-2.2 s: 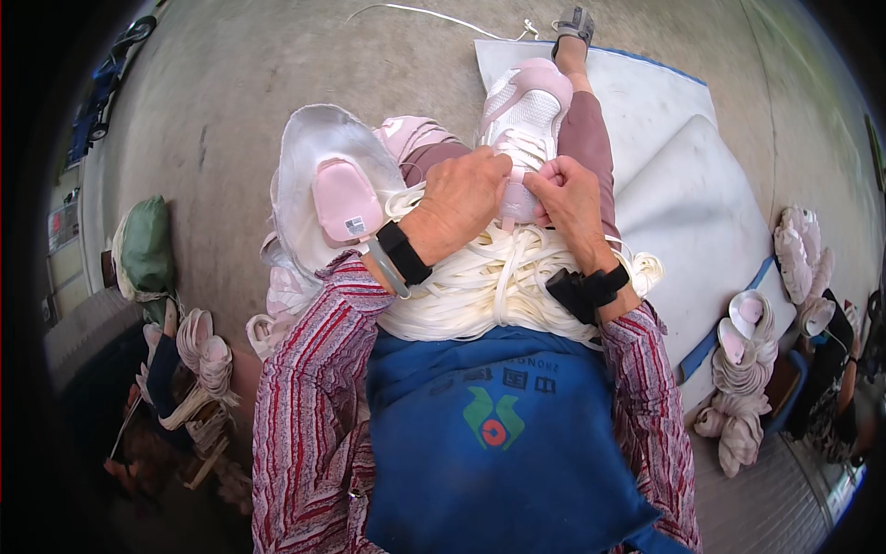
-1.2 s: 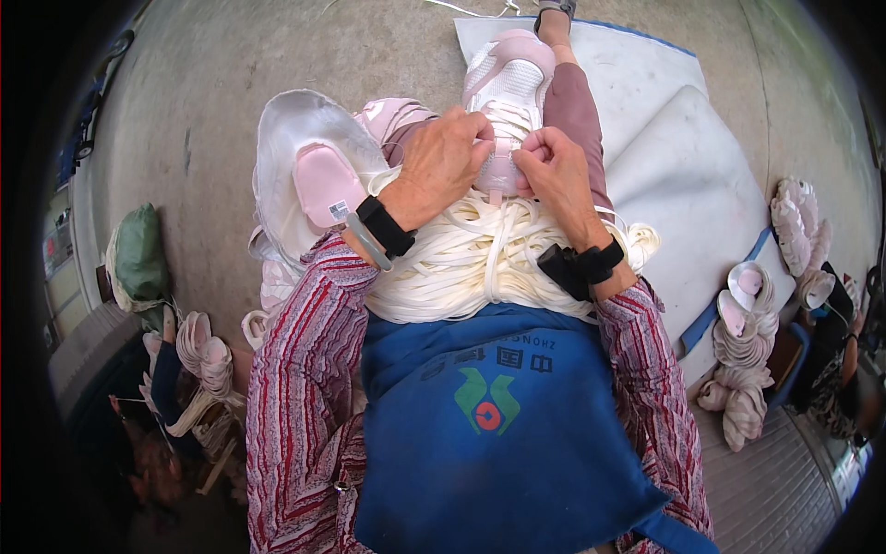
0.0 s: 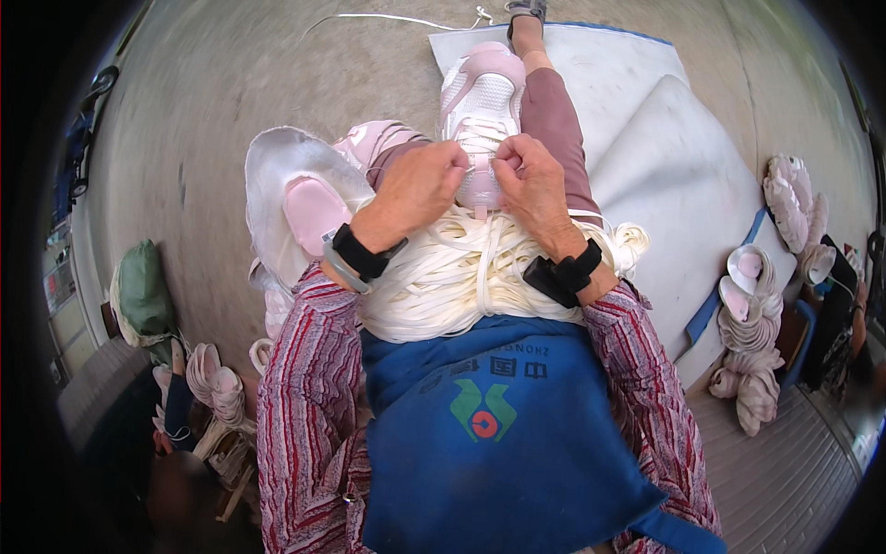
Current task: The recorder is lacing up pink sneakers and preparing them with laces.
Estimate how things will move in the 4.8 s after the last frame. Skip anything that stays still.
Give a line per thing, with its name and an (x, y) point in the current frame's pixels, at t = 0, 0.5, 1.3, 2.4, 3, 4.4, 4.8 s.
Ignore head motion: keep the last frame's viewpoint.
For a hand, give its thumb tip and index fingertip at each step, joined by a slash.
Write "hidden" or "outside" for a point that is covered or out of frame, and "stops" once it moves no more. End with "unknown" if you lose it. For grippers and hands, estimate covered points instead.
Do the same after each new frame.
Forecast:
left hand: (457, 171)/(456, 164) (454, 167)/(450, 161) (468, 162)/(461, 156) (297, 171)/(308, 160) (403, 177)/(402, 165) (453, 176)/(442, 172) (444, 163)/(435, 163)
right hand: (497, 164)/(501, 161) (496, 168)/(496, 161) (494, 165)/(495, 158) (676, 151)/(669, 158) (575, 170)/(578, 166) (518, 185)/(531, 183) (518, 177)/(528, 174)

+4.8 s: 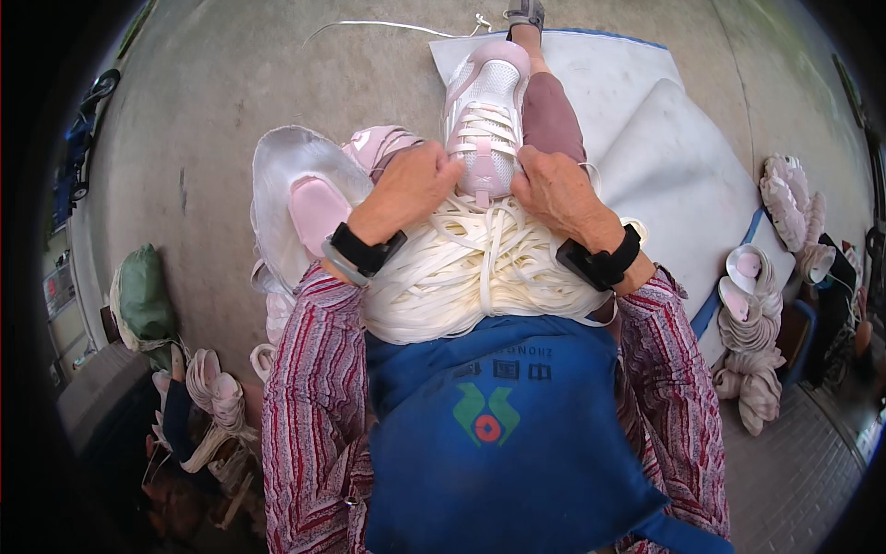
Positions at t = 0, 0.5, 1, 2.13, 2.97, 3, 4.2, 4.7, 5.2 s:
left hand: (447, 165)/(438, 166) (430, 179)/(432, 180) (451, 160)/(446, 164) (442, 155)/(438, 163) (445, 154)/(439, 159) (445, 154)/(438, 159) (455, 157)/(447, 155) (464, 179)/(459, 150) (458, 172)/(457, 153)
right hand: (519, 179)/(529, 177) (515, 195)/(526, 195) (504, 166)/(500, 163) (550, 155)/(553, 158) (532, 171)/(536, 170) (532, 172)/(537, 170) (522, 170)/(526, 171) (508, 193)/(532, 174) (529, 180)/(527, 165)

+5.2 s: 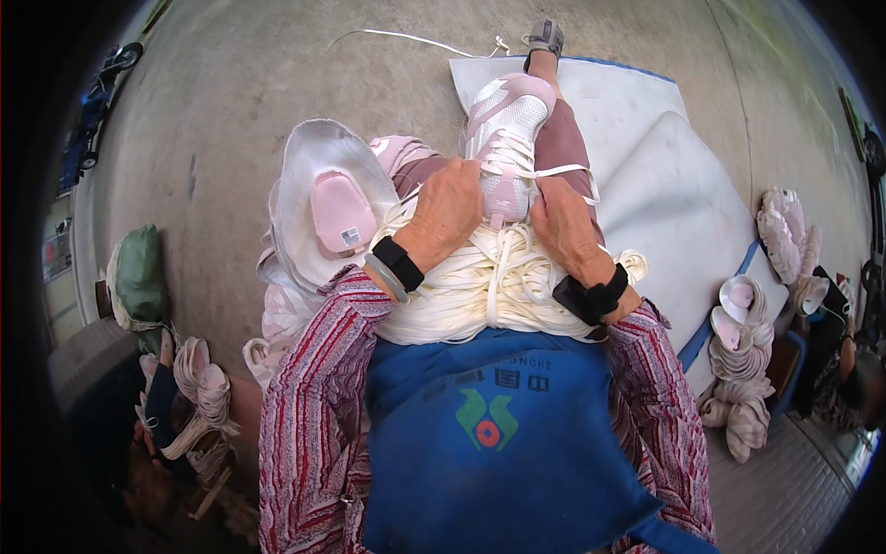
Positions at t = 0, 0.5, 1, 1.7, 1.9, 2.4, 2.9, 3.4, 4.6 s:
pink and white sneaker upper: (505, 144) (507, 141) (506, 129) (503, 123) (501, 130) (504, 146) stops
white shoelace: (508, 161) (510, 156) (511, 150) (512, 145) (505, 160) (538, 219) (533, 220) (507, 214) (506, 170)
left hand: (473, 186)/(473, 169) (480, 187)/(474, 167) (479, 177)/(477, 165) (478, 176)/(470, 163) (482, 191)/(475, 182) (477, 207)/(474, 199) (473, 193)/(463, 192) (517, 209)/(525, 225) (481, 193)/(466, 179)
right hand: (539, 200)/(538, 185) (530, 191)/(531, 191) (495, 189)/(503, 188) (488, 176)/(497, 172) (490, 196)/(504, 203) (704, 342)/(690, 342) (698, 278)/(677, 286) (651, 325)/(640, 336) (508, 206)/(517, 209)

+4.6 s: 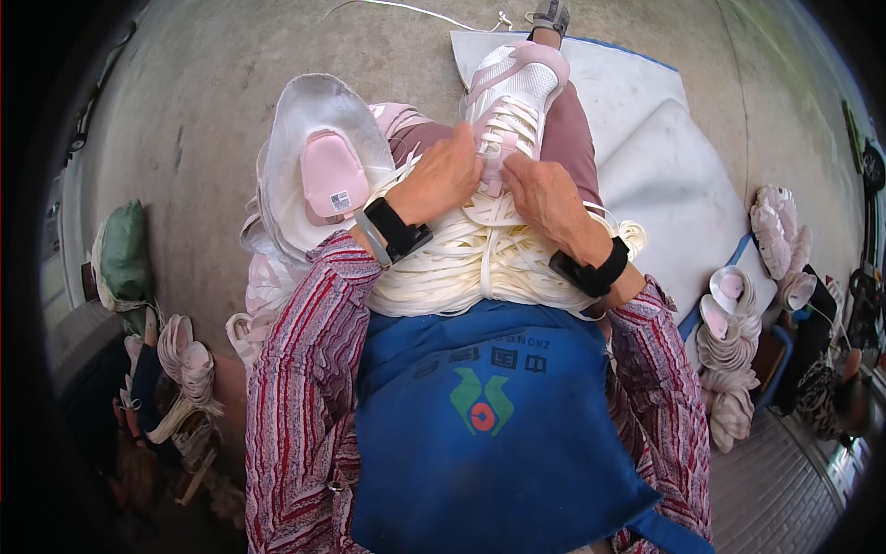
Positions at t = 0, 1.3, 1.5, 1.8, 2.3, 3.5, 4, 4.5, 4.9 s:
white shoelace: (505, 137) (499, 157) (505, 152) (495, 161) (498, 160) (502, 127) (504, 123) (502, 125) (508, 118)
left hand: (479, 159)/(464, 145) (482, 207)/(490, 234) (532, 253)/(525, 274) (537, 283)/(524, 293) (547, 307)/(534, 319) (467, 135)/(466, 126) (474, 136)/(469, 132) (473, 132)/(467, 118) (484, 117)/(476, 113)
right hand: (506, 173)/(515, 177) (508, 272)/(495, 257) (527, 219)/(516, 209) (533, 204)/(532, 177) (512, 215)/(515, 195) (529, 153)/(534, 155) (530, 140)/(536, 136) (531, 152)/(538, 159) (544, 129)/(554, 123)

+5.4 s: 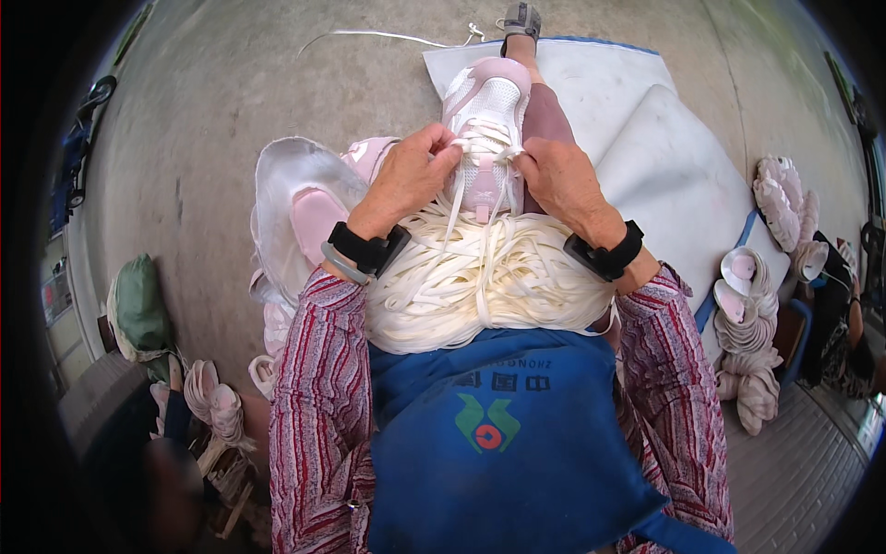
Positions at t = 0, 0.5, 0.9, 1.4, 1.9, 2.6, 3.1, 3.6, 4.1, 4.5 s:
white shoelace: (485, 145) (487, 147) (487, 151) (490, 155) (492, 162) (484, 168) (489, 165) (494, 156) stops
left hand: (456, 156)/(453, 151) (440, 165)/(433, 166) (452, 207)/(445, 208) (445, 202)/(447, 207) (445, 203)/(459, 224) (393, 161)/(410, 173) (407, 154)/(424, 166) (492, 181)/(496, 183) (499, 187)/(500, 186) (500, 189)/(502, 184)
right hand: (518, 158)/(530, 165) (547, 165)/(540, 149) (500, 210)/(499, 201) (462, 251)/(462, 232) (472, 251)/(472, 245) (563, 181)/(559, 197) (582, 177)/(579, 168) (551, 208)/(542, 203) (535, 190)/(534, 188) (537, 191)/(537, 187)

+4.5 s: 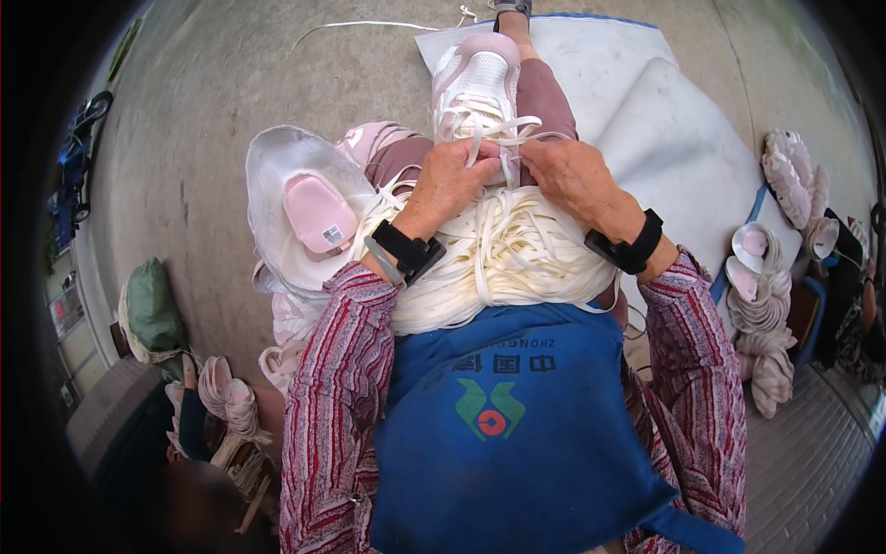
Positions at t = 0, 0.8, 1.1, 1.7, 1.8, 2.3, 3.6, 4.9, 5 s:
white shoelace: (487, 127) (487, 128) (490, 131) (481, 141) (480, 138) (466, 126) (472, 121) (486, 119) (483, 122)
left hand: (496, 164)/(498, 160) (496, 166)/(500, 165) (498, 170)/(498, 165) (432, 161)/(438, 164) (431, 156)/(439, 160) (423, 153)/(432, 164) (441, 153)/(437, 150) (443, 145)/(432, 132) (438, 148)/(433, 136)
right hand: (534, 164)/(534, 161) (528, 168)/(527, 167) (523, 172)/(521, 170) (498, 205)/(494, 192) (488, 208)/(482, 190) (505, 145)/(500, 123) (473, 162)/(476, 164) (460, 159)/(462, 155) (459, 159)/(464, 159)

